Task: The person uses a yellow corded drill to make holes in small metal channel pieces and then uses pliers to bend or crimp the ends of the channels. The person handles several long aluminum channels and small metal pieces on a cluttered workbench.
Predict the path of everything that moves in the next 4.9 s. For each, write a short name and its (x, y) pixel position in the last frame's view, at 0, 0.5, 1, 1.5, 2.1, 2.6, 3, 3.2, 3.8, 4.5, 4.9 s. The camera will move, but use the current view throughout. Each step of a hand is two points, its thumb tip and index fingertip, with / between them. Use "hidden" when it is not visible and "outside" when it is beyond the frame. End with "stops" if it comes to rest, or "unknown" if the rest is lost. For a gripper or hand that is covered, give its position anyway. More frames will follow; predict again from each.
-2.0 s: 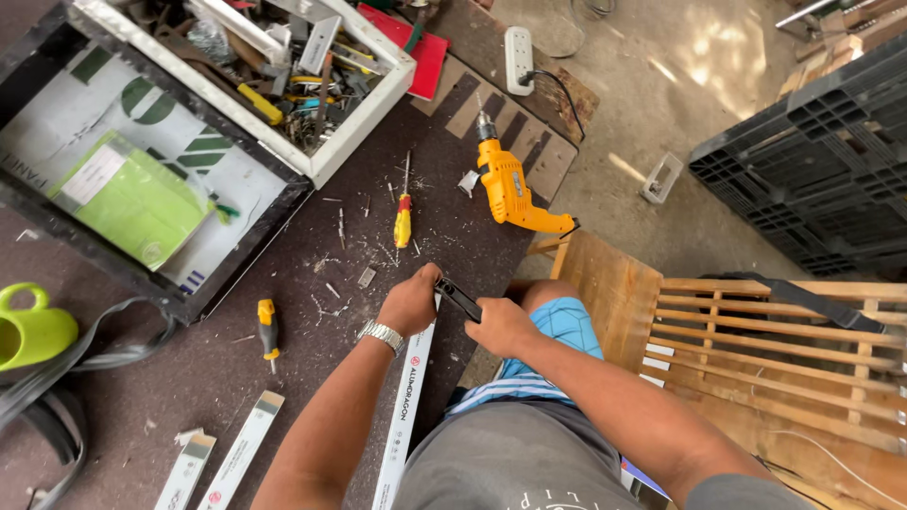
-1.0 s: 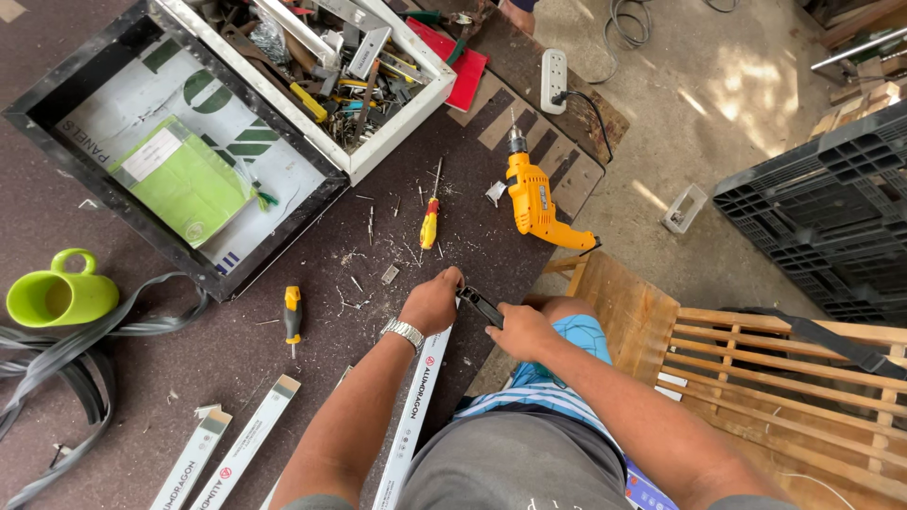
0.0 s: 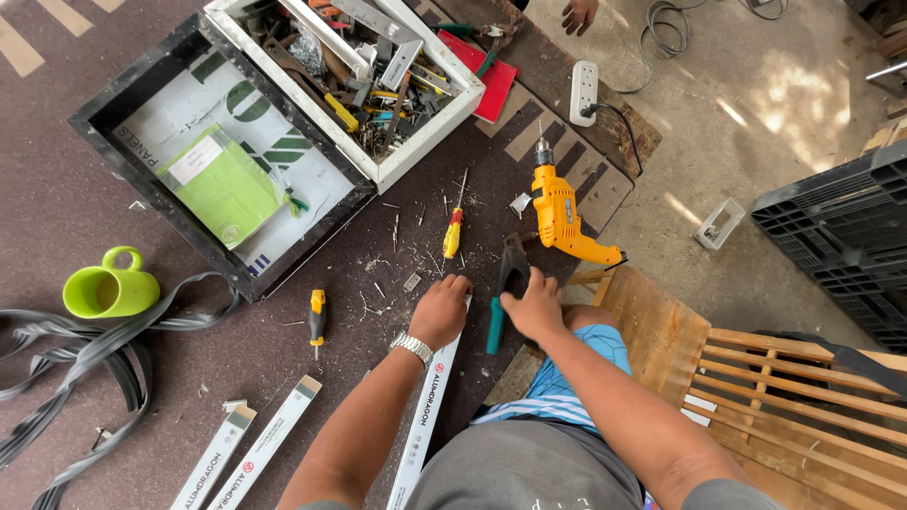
yellow corded drill: (558, 214) (558, 214) (558, 214) (558, 214) (536, 255) (497, 260) (452, 339) (408, 342) (388, 353) (376, 350) (344, 361)
teal-handled rivet pliers: (510, 283) (506, 306) stops
long white aluminum channel: (429, 399) (431, 397) (460, 289) (458, 292) (463, 321) outside outside outside outside stops
left hand: (462, 301)/(468, 292) (465, 317)/(443, 276) (457, 317)/(448, 277) (461, 313)/(445, 281) (474, 340)/(460, 303) (475, 340)/(465, 302) stops
right hand: (506, 297)/(538, 266) (698, 150)/(748, 92) (593, 280)/(592, 239) (573, 396)/(578, 392) (561, 288)/(583, 228) (598, 297)/(599, 235) (607, 410)/(570, 330) (575, 398)/(551, 328) (575, 398)/(540, 324) (561, 364)/(538, 305) (543, 372)/(519, 311)

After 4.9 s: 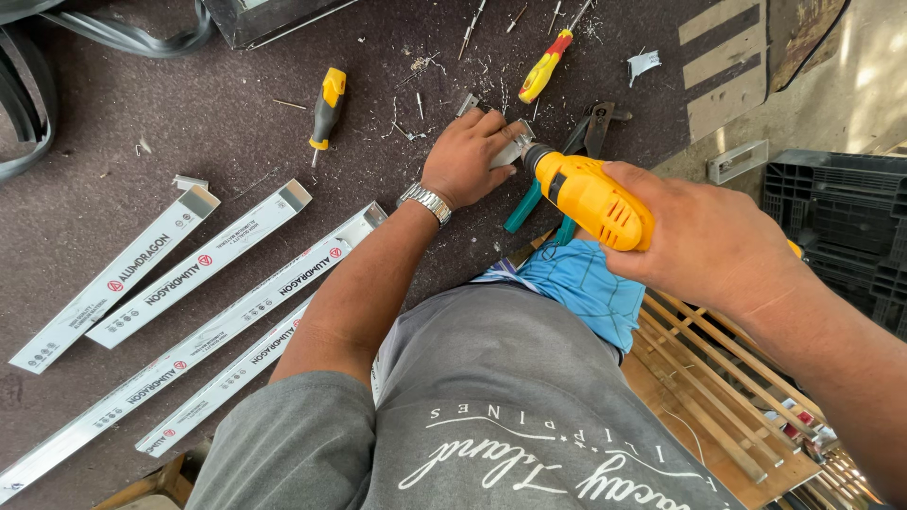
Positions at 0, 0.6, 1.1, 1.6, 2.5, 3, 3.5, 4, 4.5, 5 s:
yellow corded drill: (595, 201) (590, 209) (586, 213) (590, 211) (575, 226) (594, 200) (725, 154) (691, 91) (691, 110) (691, 110)
teal-handled rivet pliers: (581, 144) (581, 144) (581, 144) (581, 144) (581, 144) (581, 144) (581, 144) (581, 144) (581, 175) (707, 241)
long white aluminum channel: (283, 331) (285, 331) (282, 331) (279, 331) (280, 340) (241, 374) (486, 147) (376, 260) stops
left hand: (509, 174)/(522, 123) (510, 176)/(522, 124) (512, 174)/(523, 123) (509, 175)/(522, 125) (507, 172)/(521, 123) (505, 172)/(519, 122) (500, 169)/(511, 124) (486, 129)/(503, 113) (446, 56)/(437, 49) (425, 67)/(438, 33)
right hand: (606, 254)/(610, 165) (607, 271)/(609, 173) (603, 281)/(604, 177) (608, 278)/(597, 180) (576, 281)/(602, 206) (587, 254)/(607, 171) (689, 224)/(757, 147) (659, 141)/(713, 83) (527, 210)/(599, 162) (704, 238)/(634, 198)

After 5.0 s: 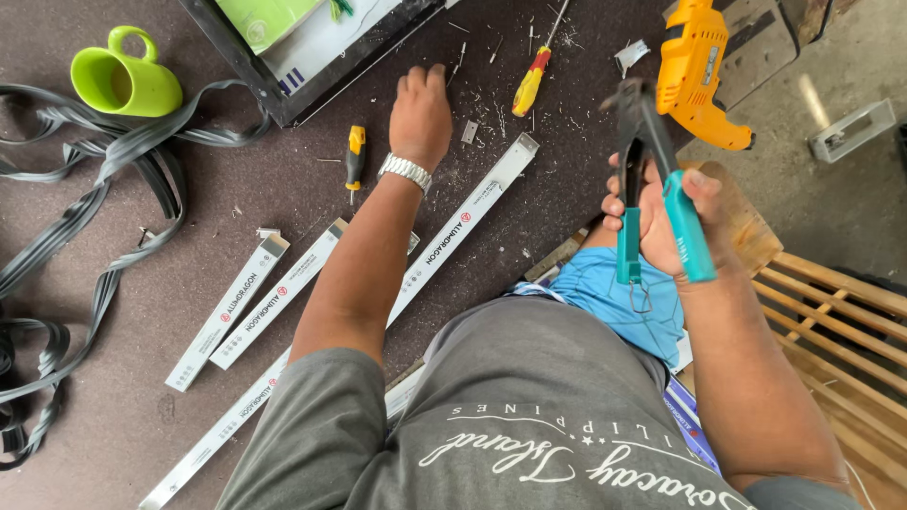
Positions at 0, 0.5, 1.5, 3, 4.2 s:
teal-handled rivet pliers: (649, 177) (562, 191) (523, 210) (511, 238) (533, 211)
long white aluminum channel: (418, 276) (418, 276) (418, 276) (418, 276) (376, 320)
small metal rivet: hidden (419, 153) (479, 132) hidden hidden
left hand: (433, 99)/(439, 70) (405, 147)/(415, 138) (449, 125)/(459, 121) (462, 148)/(467, 152) (494, 206)/(481, 166)
right hand: (691, 185)/(624, 165) (571, 208)/(569, 170) (538, 213)/(541, 188) (514, 233)/(508, 219) (535, 207)/(544, 205)

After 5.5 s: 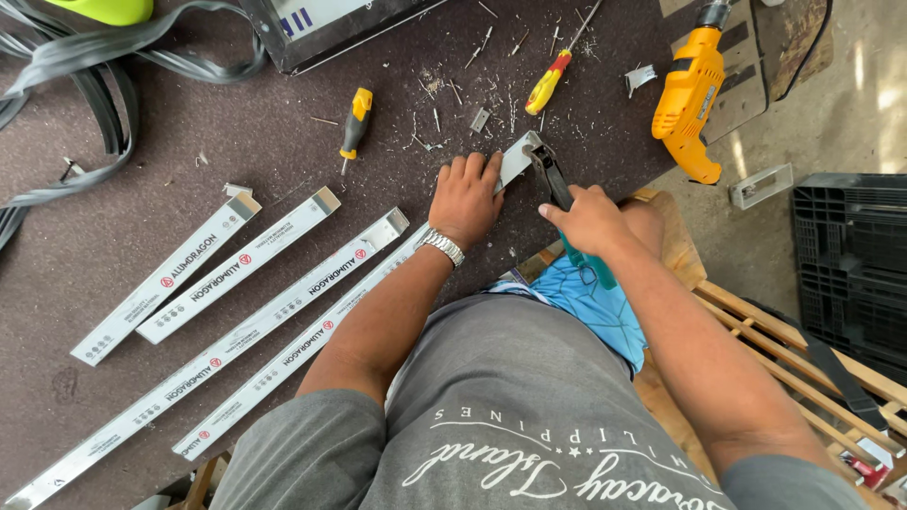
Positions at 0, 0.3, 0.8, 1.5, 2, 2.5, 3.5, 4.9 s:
teal-handled rivet pliers: (563, 203) (557, 197) (558, 185) (557, 181) (557, 200) (550, 196) (555, 203) (610, 140)
long white aluminum channel: (354, 296) (356, 296) (353, 305) (405, 250) (413, 246) (412, 245) (338, 337) (473, 245)
left hand: (502, 193)/(500, 152) (501, 195)/(499, 152) (504, 192)/(502, 151) (510, 185)/(507, 143) (509, 188)/(508, 144) (511, 188)/(509, 146) (508, 197)/(506, 149) (455, 214)/(425, 192)
right hand: (542, 206)/(568, 200) (534, 208)/(552, 201) (543, 208)/(567, 208) (554, 209)/(570, 195) (555, 248)/(557, 219) (544, 230)/(562, 229) (549, 240)/(548, 224) (615, 188)/(640, 124)

